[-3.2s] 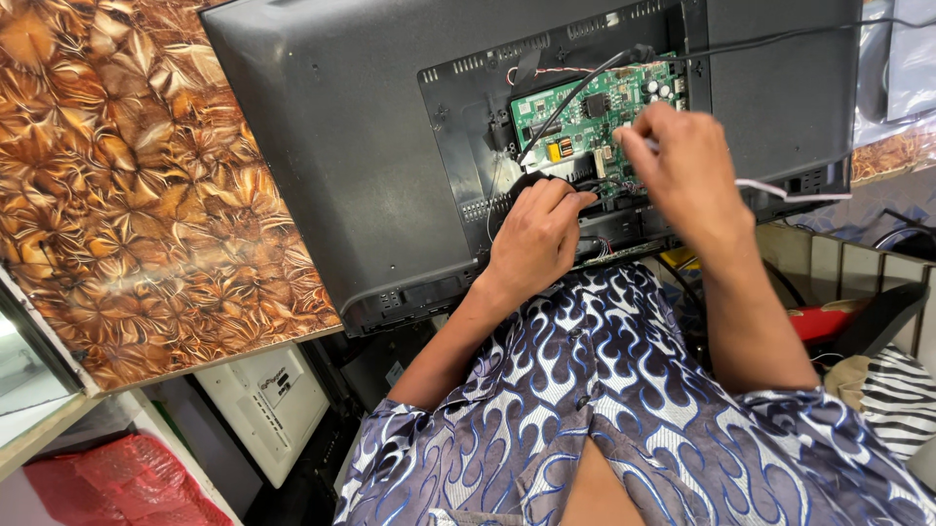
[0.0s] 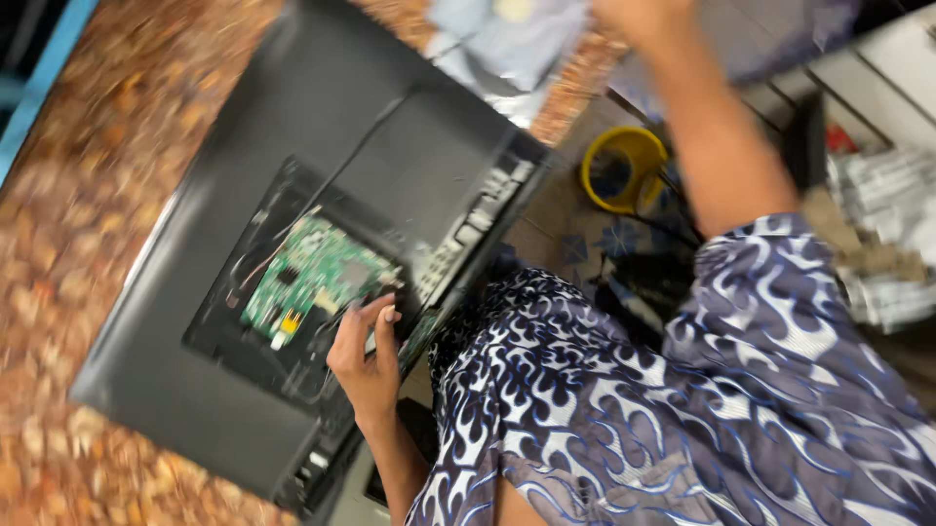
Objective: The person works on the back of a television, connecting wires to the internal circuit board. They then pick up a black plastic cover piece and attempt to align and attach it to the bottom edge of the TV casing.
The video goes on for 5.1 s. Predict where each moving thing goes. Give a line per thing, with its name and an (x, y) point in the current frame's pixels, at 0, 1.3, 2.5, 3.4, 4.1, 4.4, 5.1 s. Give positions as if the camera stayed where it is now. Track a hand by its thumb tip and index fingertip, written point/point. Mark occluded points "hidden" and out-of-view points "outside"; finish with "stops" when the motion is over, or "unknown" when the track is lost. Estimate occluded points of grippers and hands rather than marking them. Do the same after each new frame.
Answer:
long black plastic speaker cover: hidden (797, 172) (780, 157) (618, 280) (440, 303) (436, 294) (419, 334)
red and white wires with small white plug: hidden (744, 103) (816, 71) (498, 295) (310, 411) (315, 389) (349, 369)
thin ribbon cable with wide white plug: hidden hidden (823, 179) (652, 320) (420, 361) (398, 329) (371, 363)
left hand: (383, 311)/(395, 305) (608, 250)/(603, 248) (671, 246)/(662, 245) (600, 390)/(585, 362) (326, 449)/(325, 419) (316, 396)/(339, 392) (352, 376)/(382, 377)

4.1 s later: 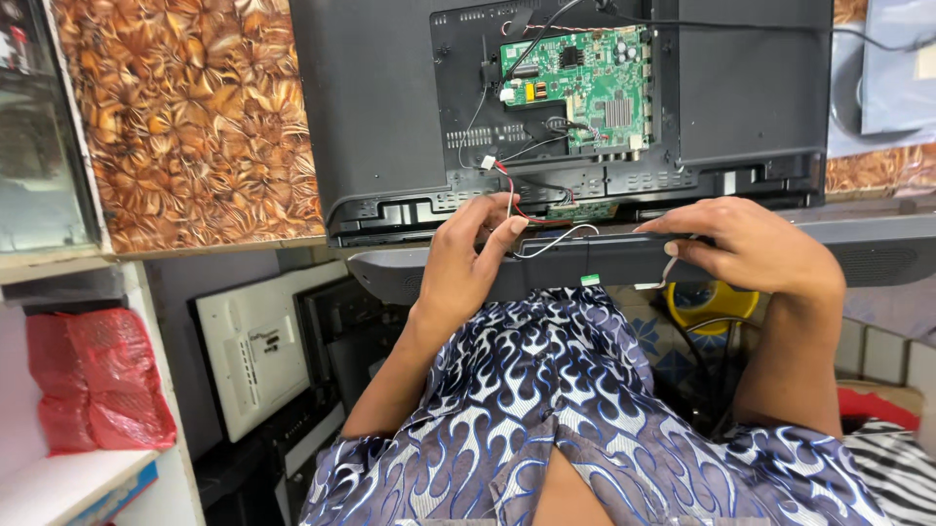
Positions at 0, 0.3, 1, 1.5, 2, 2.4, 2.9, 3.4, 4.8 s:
long black plastic speaker cover: (636, 259) (637, 250) (589, 251) (591, 240) (592, 230) (583, 227) (586, 222) (579, 226) (577, 216)
red and white wires with small white plug: (506, 184) (514, 177) (526, 199) (524, 196) (526, 183) (524, 182) (521, 175) (526, 186) (512, 186)
thin ribbon cable with wide white plug: (663, 273) (664, 242) (610, 234) (639, 173) (591, 167) (576, 162) (627, 119) stops
left hand: (517, 219)/(517, 202) (529, 183)/(531, 203) (528, 205)/(529, 233) (524, 202)/(524, 230) (529, 183)/(528, 210) (523, 182)/(526, 205) (519, 178)/(522, 204) (514, 194)/(521, 207) (510, 136)/(521, 150)
right hand: (672, 251)/(642, 234) (658, 236)/(630, 233) (588, 243)/(599, 243) (660, 191)/(648, 206) (569, 182)/(566, 175) (565, 179)/(570, 164) (691, 146)/(686, 111) (523, 175)/(532, 182) (533, 177)/(541, 185)

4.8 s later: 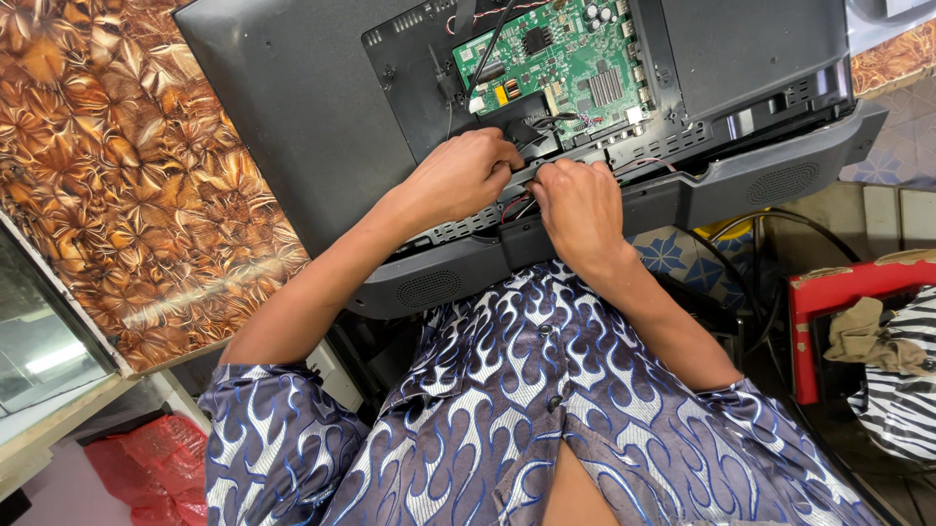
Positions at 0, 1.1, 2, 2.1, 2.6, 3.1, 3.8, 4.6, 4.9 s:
long black plastic speaker cover: (597, 222) (590, 222) (597, 218) (600, 218) (603, 214) (603, 205) (600, 193) stops
red and white wires with small white plug: (515, 203) (506, 203) (512, 198) (513, 196) (515, 192) (516, 177) (506, 164) stops
thin ribbon cable with wide white plug: (643, 162) (643, 162) (643, 162) (643, 162) (643, 162) (643, 162) (645, 144) (647, 127) (639, 139)
left hand: (502, 163)/(517, 169) (507, 156)/(527, 155) (515, 163)/(540, 154) (515, 162)/(536, 152) (523, 160)/(523, 154) (508, 159)/(518, 153) (489, 165)/(491, 158) stops
right hand: (534, 187)/(545, 193) (519, 190)/(539, 197) (533, 183)/(554, 188) (564, 184)/(585, 182) (735, 222)/(730, 149) (755, 206)/(730, 136) (683, 199)/(698, 114) (645, 143)/(656, 135) (632, 142)/(653, 139)

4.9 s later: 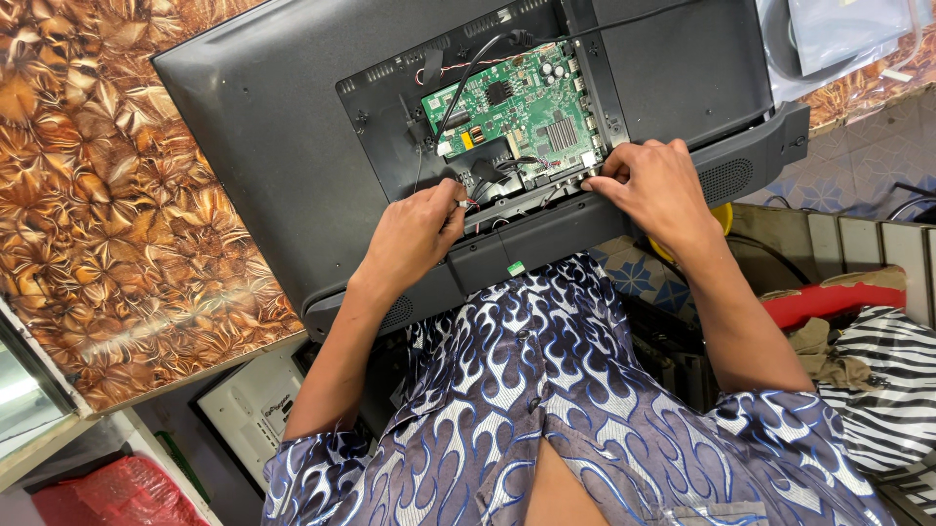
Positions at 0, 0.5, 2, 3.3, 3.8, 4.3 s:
long black plastic speaker cover: (556, 234) (557, 241) (547, 235) (537, 234) (549, 231) (551, 228)
thin ribbon cable with wide white plug: (588, 183) (595, 185) (587, 140) (553, 150) stops
left hand: (455, 207)/(458, 200) (458, 208)/(457, 201) (458, 204)/(456, 193) (466, 268)/(436, 240) (415, 323)/(403, 263) (413, 318)/(404, 257)
right hand: (586, 182)/(605, 179) (598, 186)/(610, 194) (596, 150)/(583, 140) (595, 180)/(590, 128) (712, 211)/(683, 149) (716, 208)/(684, 136)

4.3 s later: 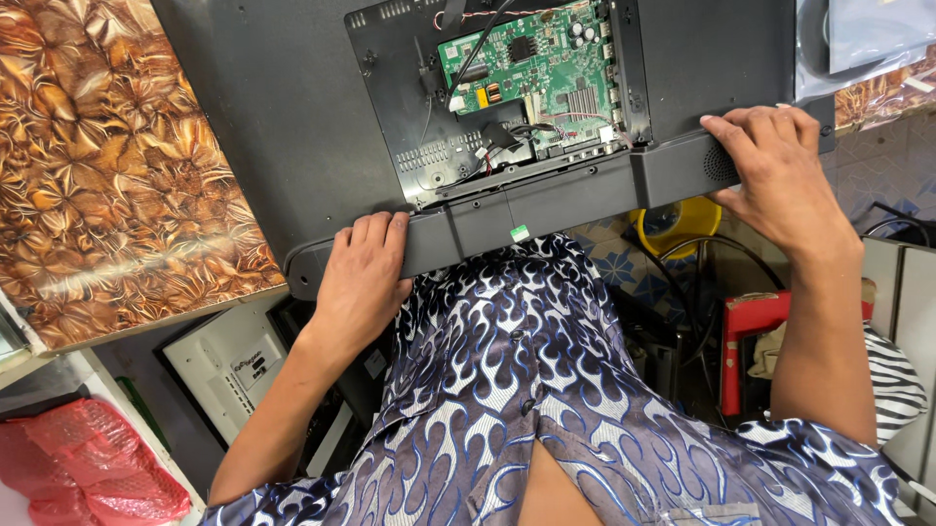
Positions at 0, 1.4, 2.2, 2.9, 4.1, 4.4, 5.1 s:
thin ribbon cable with wide white plug: (573, 115) (573, 115) (538, 116) (531, 117) (534, 114) (536, 117) (556, 118)
left hand: (404, 281)/(402, 216) (430, 278)/(416, 204) (444, 274)/(421, 204) (443, 273)/(422, 205) (445, 275)/(421, 204) (445, 274)/(422, 204) (499, 155)/(478, 150)
right hand: (726, 199)/(708, 120) (592, 140)/(597, 99) (543, 114)/(534, 110) (544, 108)/(530, 123) (540, 120)/(537, 106) (539, 119)/(536, 108) (544, 149)/(529, 148)

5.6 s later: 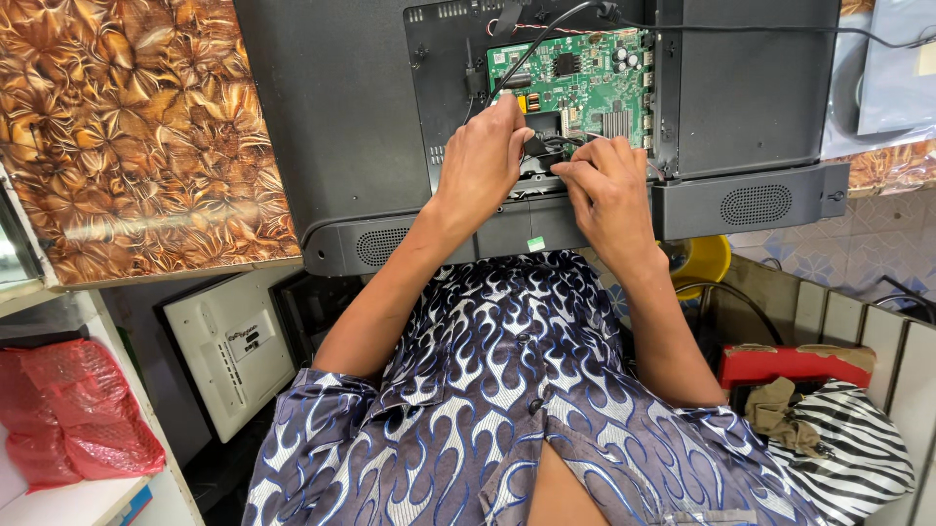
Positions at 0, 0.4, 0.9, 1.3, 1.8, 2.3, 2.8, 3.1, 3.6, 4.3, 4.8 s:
red and white wires with small white plug: (524, 146) (537, 124) (562, 110) (548, 126) (555, 132) (564, 121) stops
left hand: (526, 130)/(514, 135) (537, 98)/(530, 105) (567, 99)/(561, 97) (522, 130)/(565, 74) (535, 149)/(544, 146) (547, 133)/(541, 149) (547, 131)/(536, 151) (546, 136)/(548, 133) (550, 135)/(544, 136) (547, 127)/(548, 137) (553, 135)/(546, 141)
right hand: (561, 169)/(555, 172) (561, 171)/(555, 174) (583, 159)/(577, 146) (544, 124)/(551, 122) (571, 108)/(565, 103) (593, 105)/(576, 84) (570, 113)/(570, 110) (576, 121)/(572, 121) (591, 106)/(574, 116) (591, 105)/(577, 113) (577, 108)/(573, 115)

